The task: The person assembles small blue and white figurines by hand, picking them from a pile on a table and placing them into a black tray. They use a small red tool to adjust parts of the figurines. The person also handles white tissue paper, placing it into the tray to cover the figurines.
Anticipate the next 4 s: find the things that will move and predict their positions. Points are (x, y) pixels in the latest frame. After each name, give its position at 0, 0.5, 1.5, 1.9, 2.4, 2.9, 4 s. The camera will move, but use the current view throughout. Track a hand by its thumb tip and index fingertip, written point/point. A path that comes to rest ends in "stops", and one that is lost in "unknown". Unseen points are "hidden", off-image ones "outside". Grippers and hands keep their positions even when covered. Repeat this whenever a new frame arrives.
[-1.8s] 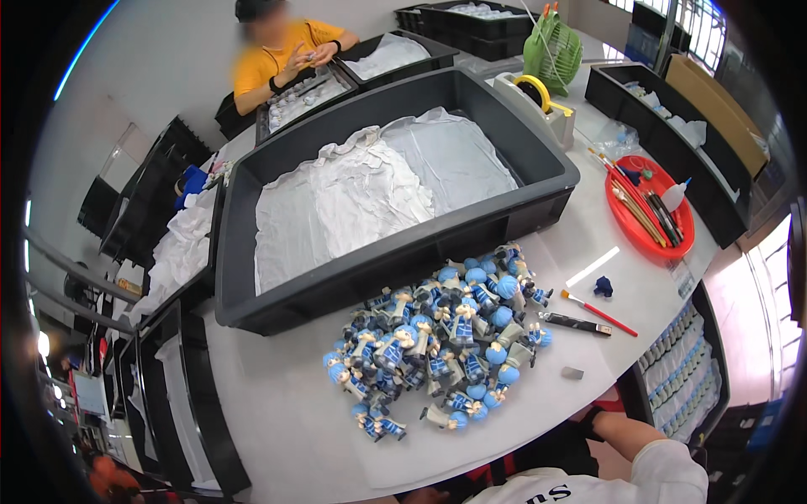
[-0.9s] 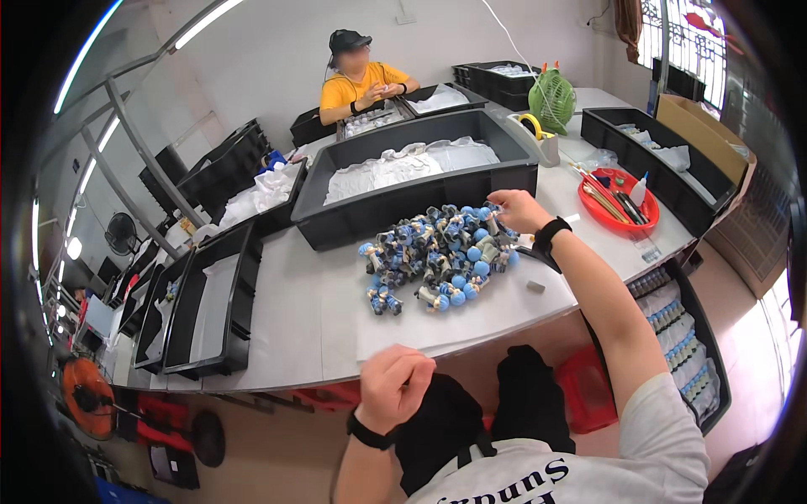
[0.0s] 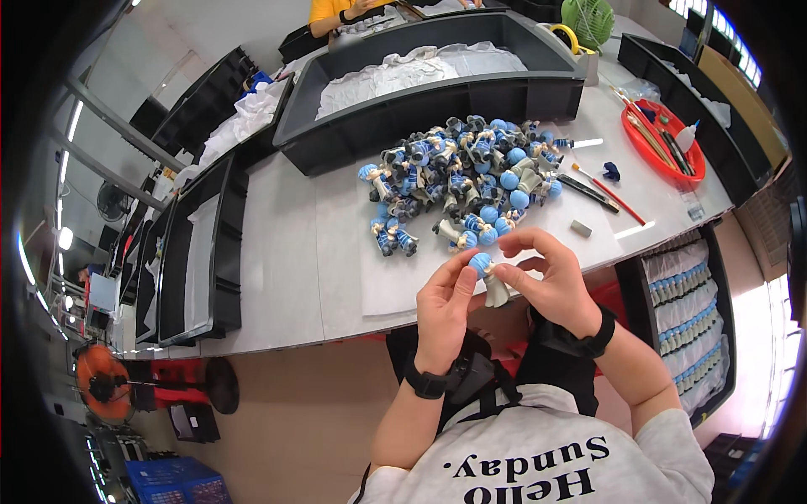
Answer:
blue-haired figurine: (490, 277) (483, 278) (492, 277) (489, 279) (495, 272) (504, 258) (504, 261)
white glue bottle with blue tip: (686, 137) (686, 137) (686, 137) (686, 137) (686, 137) (682, 140) (579, 262)
left hand: (468, 267)/(476, 250) (467, 280)/(463, 264) (474, 279)/(472, 267) (472, 279)/(468, 269) (475, 271)/(479, 256) (490, 265)/(496, 240) (474, 260)/(501, 247)
right hand: (502, 271)/(504, 239) (505, 292)/(494, 273) (507, 289)/(500, 270) (505, 288)/(497, 270) (555, 260)/(563, 224) (688, 143)/(702, 135) (585, 270)/(573, 239)

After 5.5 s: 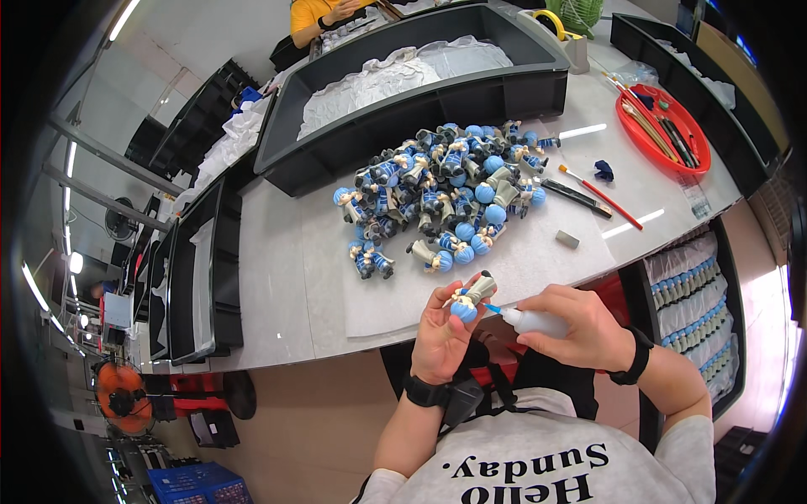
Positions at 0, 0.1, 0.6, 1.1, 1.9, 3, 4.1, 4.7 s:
blue-haired figurine: (472, 297) (472, 297) (469, 297) (467, 297) (468, 295) (461, 288) (463, 276) (492, 278)
white glue bottle with blue tip: (532, 323) (532, 324) (527, 325) (524, 327) (519, 325) (663, 245) (690, 123) (687, 124)
left hand: (454, 321)/(460, 282) (456, 323)/(457, 282) (458, 326)/(453, 284) (459, 328)/(449, 286) (461, 326)/(449, 287) (440, 300)/(460, 267) (443, 291)/(457, 254) (473, 291)/(480, 248)
right hand: (528, 340)/(526, 310) (528, 342)/(526, 311) (524, 343)/(524, 314) (521, 344)/(523, 315) (520, 342)/(523, 321) (673, 246)/(666, 218) (687, 124)/(695, 118) (667, 112)/(663, 104)

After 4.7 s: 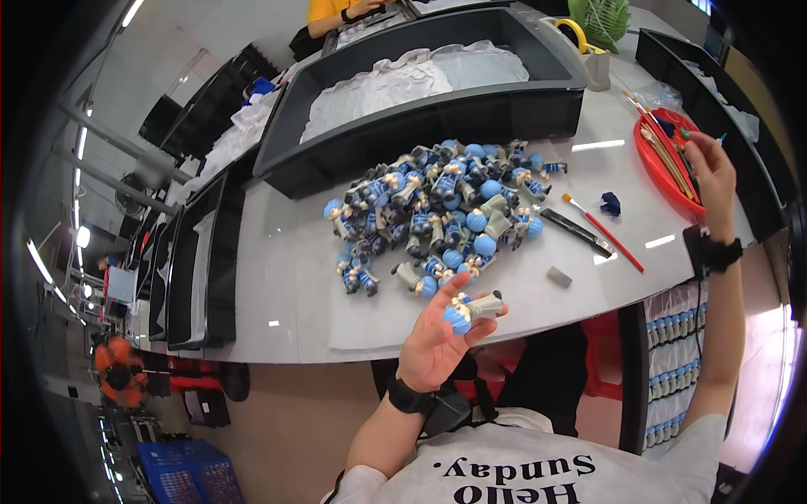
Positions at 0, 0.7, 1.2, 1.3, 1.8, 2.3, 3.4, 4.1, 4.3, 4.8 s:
blue-haired figurine: (473, 311) (473, 345) (475, 347) (475, 348) (475, 349) (475, 348) (470, 335) (482, 334) (485, 333) (485, 328)
left hand: (448, 326)/(468, 275) (453, 361)/(450, 332) (458, 362)/(456, 338) stops
right hand: (691, 144)/(688, 135) (484, 357)/(487, 338) (486, 355)/(490, 341) (486, 355)/(490, 341) (485, 356)/(490, 343) (485, 356)/(490, 343) (476, 366)/(490, 337) (475, 366)/(494, 341) (477, 366)/(497, 341) (492, 357)/(501, 336)

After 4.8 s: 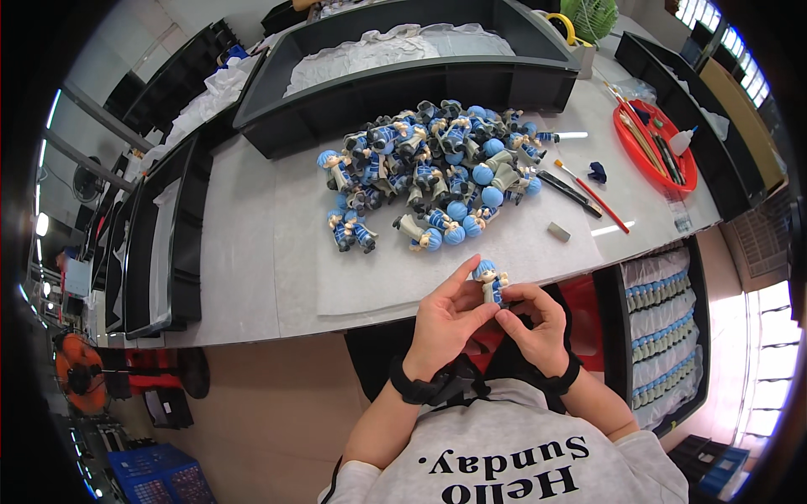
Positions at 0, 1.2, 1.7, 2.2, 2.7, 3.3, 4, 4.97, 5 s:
blue-haired figurine: (490, 283) (489, 284) (484, 286) (483, 280) (496, 264) (498, 265) (502, 266) (482, 265) (480, 266)
red-handled paintbrush: (594, 197) (594, 197) (594, 197) (594, 197) (590, 183) (587, 288) (562, 320) (590, 163) (585, 168)
left hand: (494, 310)/(478, 256) (482, 297)/(476, 258) (470, 288)/(472, 257) (482, 300)/(472, 252) (501, 287)/(484, 238) (506, 290)/(487, 240) (509, 289)/(491, 242) (481, 287)/(469, 240) (480, 288)/(467, 240)
right hand: (499, 314)/(507, 292) (500, 306)/(504, 291) (495, 314)/(504, 292) (575, 221)/(574, 209) (600, 189)/(597, 183) (563, 281)/(553, 269) (519, 301)/(526, 292) (606, 190)/(595, 170) (601, 195)/(591, 178)

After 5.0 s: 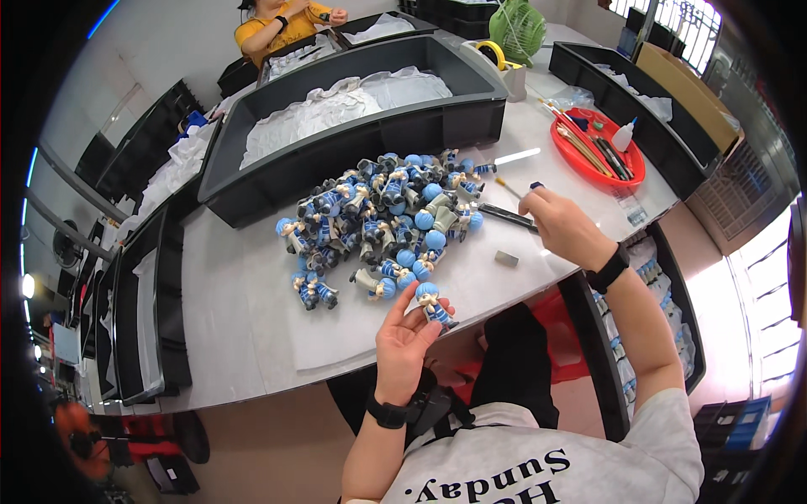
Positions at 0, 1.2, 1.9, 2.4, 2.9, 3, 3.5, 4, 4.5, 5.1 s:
blue-haired figurine: (434, 305) (445, 311) (444, 307) (444, 311) (451, 318) (459, 320) (482, 319) (496, 323) (648, 330) (675, 386)
red-handled paintbrush: (517, 194) (538, 248) stops
left hand: (437, 325)/(419, 284) (451, 332)/(429, 287) (435, 320)/(425, 284) (434, 321)/(427, 290) (435, 324)/(433, 294) (444, 327)/(442, 296) (472, 328)/(469, 297) (481, 330)/(482, 301) (496, 343)/(501, 320) (514, 338)/(516, 324)
right hand: (541, 214)/(528, 201) (463, 329)/(457, 310) (465, 334)/(467, 294) (463, 341)/(463, 311) (467, 339)/(471, 310) (476, 334)/(476, 313) (496, 343)/(500, 318) (503, 340)/(510, 318) (647, 343)/(650, 338) (675, 388)/(676, 391)

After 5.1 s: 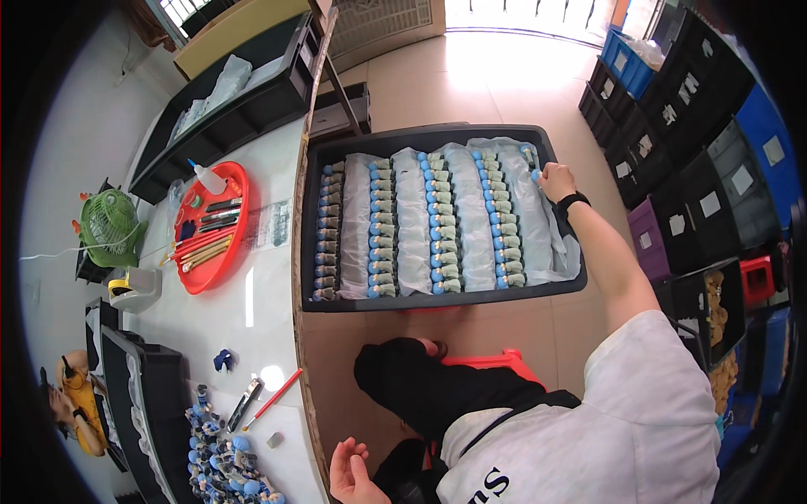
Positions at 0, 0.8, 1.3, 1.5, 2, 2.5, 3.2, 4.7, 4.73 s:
blue-haired figurine: hidden hidden hidden (215, 489) outside outside outside stops
left hand: (355, 457)/(344, 443) (355, 463)/(348, 450) outside outside outside outside/(302, 503) stops
right hand: (541, 178)/(546, 177) (500, 180)/(498, 175) (253, 456)/(236, 455) (231, 493)/(209, 487) outside outside/(312, 501) outside/(323, 503) outside/(322, 492) outside/(322, 492)

